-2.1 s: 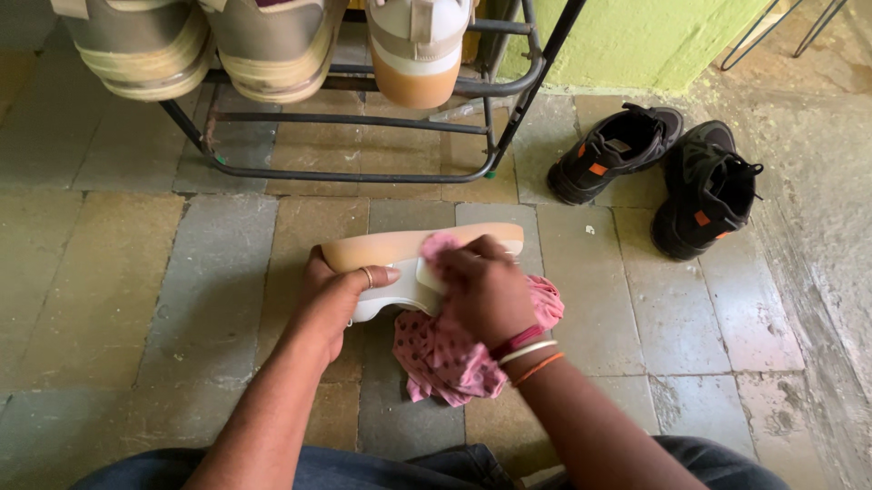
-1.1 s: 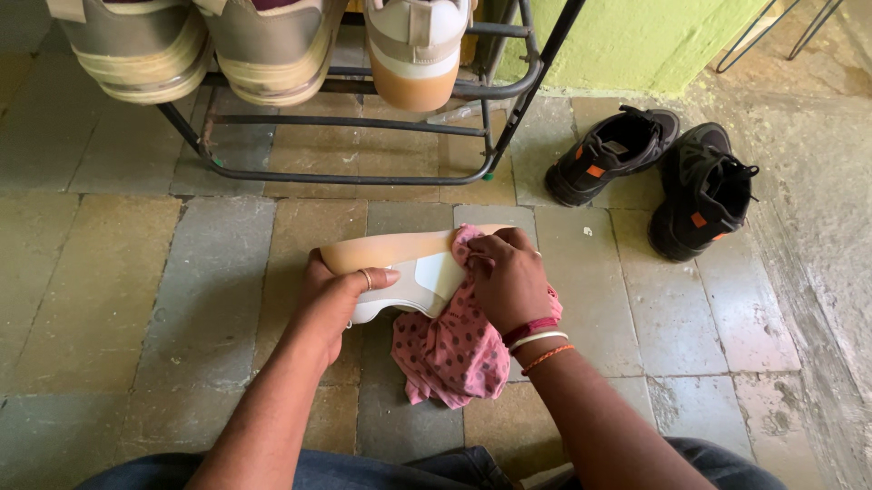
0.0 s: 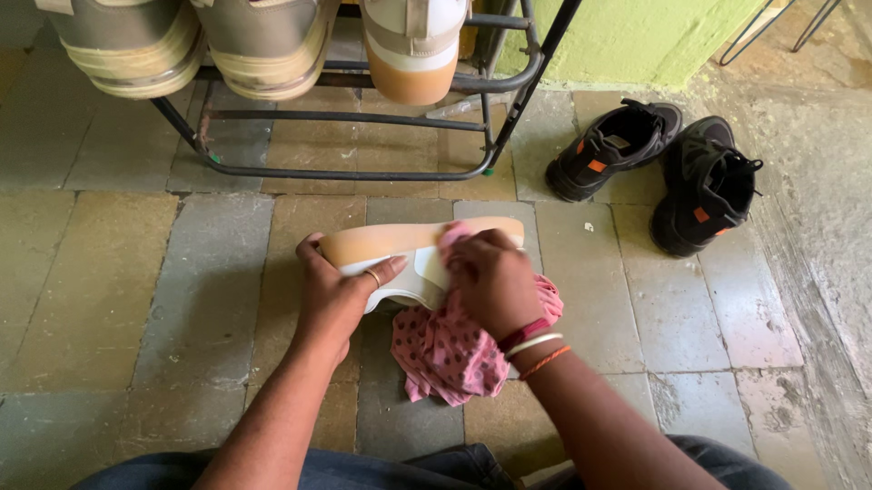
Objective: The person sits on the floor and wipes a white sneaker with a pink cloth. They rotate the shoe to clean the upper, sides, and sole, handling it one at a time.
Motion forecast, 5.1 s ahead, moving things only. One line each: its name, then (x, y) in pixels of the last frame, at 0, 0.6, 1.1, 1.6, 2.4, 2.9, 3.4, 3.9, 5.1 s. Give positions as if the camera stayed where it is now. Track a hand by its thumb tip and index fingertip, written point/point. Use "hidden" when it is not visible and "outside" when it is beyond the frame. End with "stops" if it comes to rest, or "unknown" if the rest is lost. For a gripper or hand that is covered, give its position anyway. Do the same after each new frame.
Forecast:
white sneaker with tan sole: (420, 261) (413, 262) (415, 266) (417, 262) (406, 245) (406, 243) (418, 271) (422, 263) (437, 275)
left hand: (398, 262)/(329, 233) (382, 262)/(371, 251) (363, 260)/(374, 273) (356, 244)/(363, 262) (362, 270)/(324, 268) (371, 287)/(348, 272) (384, 278)/(355, 276) (381, 258)/(353, 266) (408, 275)/(367, 247)
right hand: (456, 262)/(450, 252) (502, 239)/(495, 229) (454, 259)/(443, 249) (457, 257)/(448, 243) (475, 258)/(475, 245) (480, 250)/(480, 235) (494, 240)/(487, 226) (431, 272)/(412, 256) (471, 276)/(437, 251)

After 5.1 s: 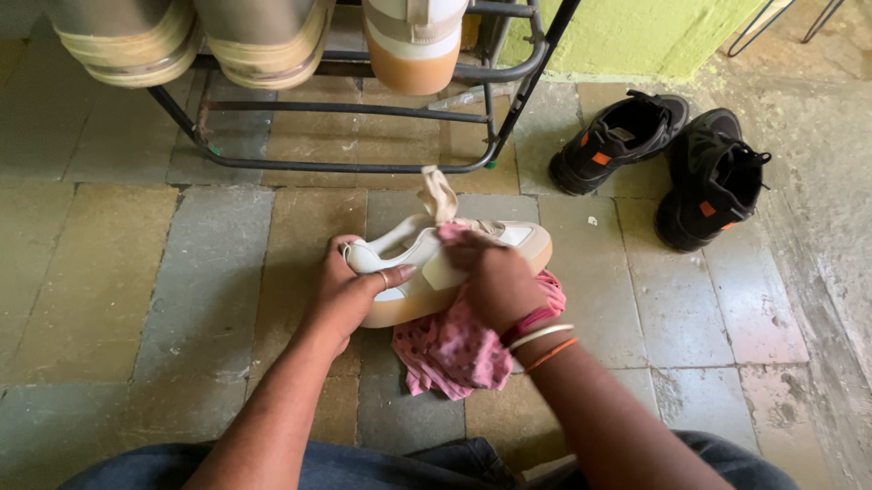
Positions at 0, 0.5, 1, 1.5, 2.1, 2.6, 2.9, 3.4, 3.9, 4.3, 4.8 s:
white sneaker with tan sole: (439, 269) (438, 267) (433, 247) (432, 254) (436, 247) (434, 244) (439, 243) (448, 234) (458, 232) (470, 232) (446, 233)
pink polka-dot cloth: (459, 343) (470, 338) (449, 340) (465, 331) (444, 345) (458, 333) (447, 338) (444, 344) (444, 345) (440, 348) (456, 337)
left hand: (409, 270)/(368, 240) (409, 269)/(367, 235) (390, 246)/(359, 245) (392, 248)/(368, 245) (398, 243)/(358, 236) (383, 236)/(381, 220) (389, 238)/(369, 214) (384, 233)/(359, 223) (425, 283)/(402, 217) (427, 289)/(398, 208) (402, 267)/(358, 225)
right hand: (473, 271)/(439, 245) (524, 232)/(518, 224) (437, 277)/(415, 266) (522, 238)/(500, 218) (418, 285)/(404, 254) (491, 232)/(489, 212) (453, 251)/(450, 229) (433, 267)/(412, 241) (440, 261)/(424, 235) (429, 294)/(392, 248) (461, 251)/(447, 239)

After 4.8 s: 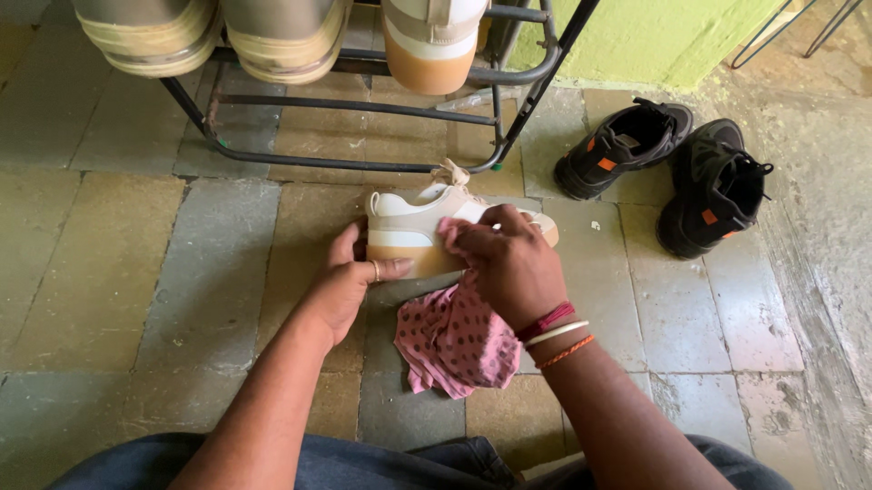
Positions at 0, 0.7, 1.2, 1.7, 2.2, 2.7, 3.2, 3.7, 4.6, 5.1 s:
white sneaker with tan sole: (452, 231) (446, 233) (417, 227) (410, 238) (427, 229) (433, 220) (433, 241) (425, 244) (437, 252) (431, 261)
pink polka-dot cloth: (461, 335) (455, 339) (473, 317) (486, 306) (492, 302) (489, 303) (487, 309) (478, 319) (457, 337) (462, 330)
left hand: (408, 264)/(364, 221) (420, 268)/(386, 237) (374, 254)/(349, 220) (319, 229)/(329, 237) (326, 226)/(358, 258) (302, 204)/(337, 201) (386, 272)/(377, 213) (364, 247)/(377, 225) (393, 261)/(394, 236) (398, 265)/(391, 234)
right hand: (467, 250)/(454, 237) (440, 262)/(435, 244) (526, 212)/(523, 206) (557, 212)/(545, 196) (571, 211)/(563, 188) (577, 220)/(565, 196) (579, 208)/(562, 209) (535, 202)/(540, 195) (423, 266)/(431, 214) (494, 232)/(494, 221)

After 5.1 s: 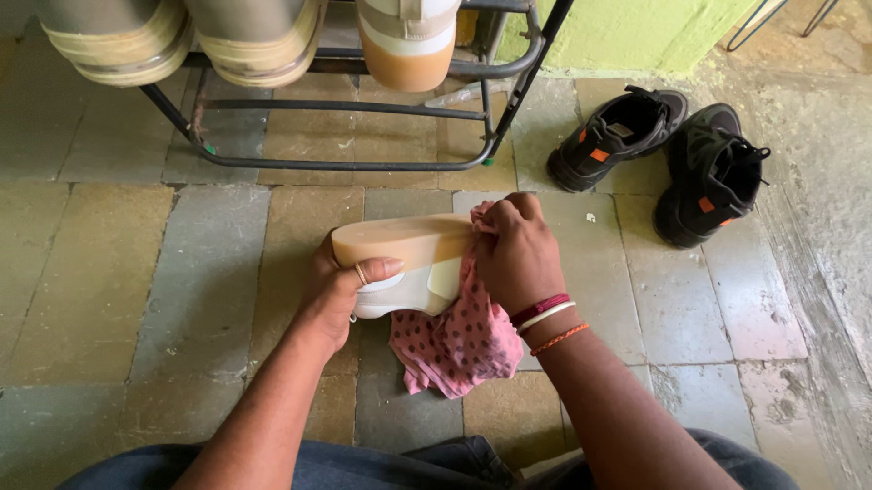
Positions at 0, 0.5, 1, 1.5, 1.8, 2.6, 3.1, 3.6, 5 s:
pink polka-dot cloth: (459, 331) (452, 337) (458, 334) (447, 339) (441, 341) (449, 342) (459, 334) stops
left hand: (390, 266)/(383, 235) (395, 255)/(389, 234) (403, 253)/(391, 236) (389, 235)/(381, 230) (391, 238)/(378, 235) (409, 260)/(364, 235) (394, 249)/(372, 239) (396, 248)/(358, 240) (409, 268)/(387, 246)
right hand: (488, 229)/(488, 218) (412, 267)/(419, 257) (461, 238)/(462, 232) (418, 260)/(419, 241) (418, 270)/(413, 247) (438, 264)/(431, 248) (490, 242)/(486, 232) (440, 260)/(435, 262) (450, 241)/(438, 224)

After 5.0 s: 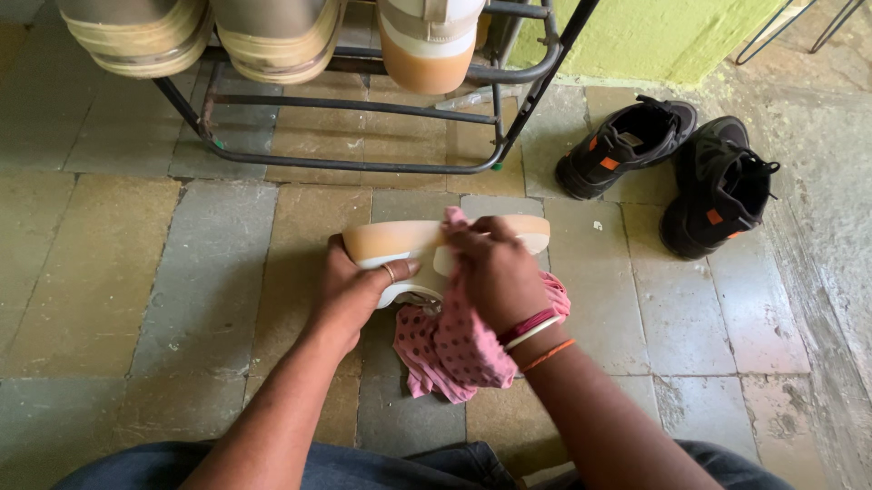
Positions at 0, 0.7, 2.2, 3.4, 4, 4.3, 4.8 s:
white sneaker with tan sole: (436, 255) (427, 245) (435, 234) (422, 193) (398, 229) (416, 286) (438, 279)
pink polka-dot cloth: (459, 338) (451, 344) (456, 340) (441, 308) (454, 308) (453, 327) (482, 288)
left hand: (416, 270)/(394, 247) (384, 244)/(372, 245) (405, 255)/(364, 211) (408, 232)/(351, 162) (351, 206)/(356, 191) (342, 216)/(343, 208) (410, 252)/(456, 267)
right hand: (458, 244)/(446, 227) (430, 275)/(417, 267) (437, 256)/(435, 227) (450, 257)/(438, 229) (494, 227)/(479, 222) (441, 253)/(439, 244) (523, 208)/(523, 188)

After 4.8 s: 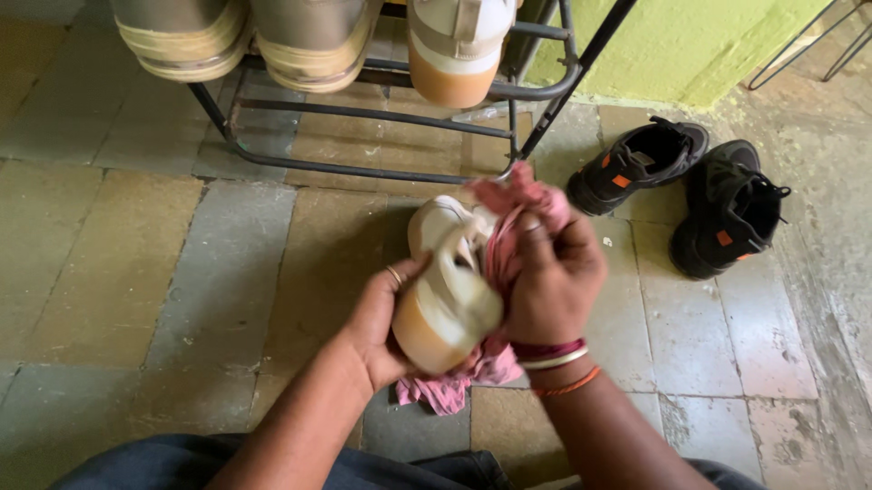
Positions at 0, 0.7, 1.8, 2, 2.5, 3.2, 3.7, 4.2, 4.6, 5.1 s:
white sneaker with tan sole: (447, 283) (410, 243) (367, 242) (374, 245) (404, 233) (396, 219) (422, 231) (424, 232) (432, 243) (420, 294)
pink polka-dot cloth: (490, 293) (436, 298) (466, 321) (446, 322) (449, 357) (439, 351) (451, 347) (445, 358) (452, 356) (461, 351)
left hand: (421, 256)/(464, 273) (362, 212)/(427, 209) (375, 237)/(407, 243) (401, 244)/(413, 252) (441, 269)/(402, 242) (404, 262)/(369, 232) (416, 278)/(366, 242) (413, 274)/(367, 236) (410, 281)/(384, 245) (401, 282)/(400, 272)
right hand: (532, 217)/(532, 198) (416, 268)/(405, 219) (488, 257)/(481, 237) (467, 270)/(451, 247) (462, 262)/(457, 246) (433, 279)/(428, 253) (447, 271)/(451, 263) (431, 295)/(430, 287) (441, 283)/(445, 275) (471, 272)/(475, 265)

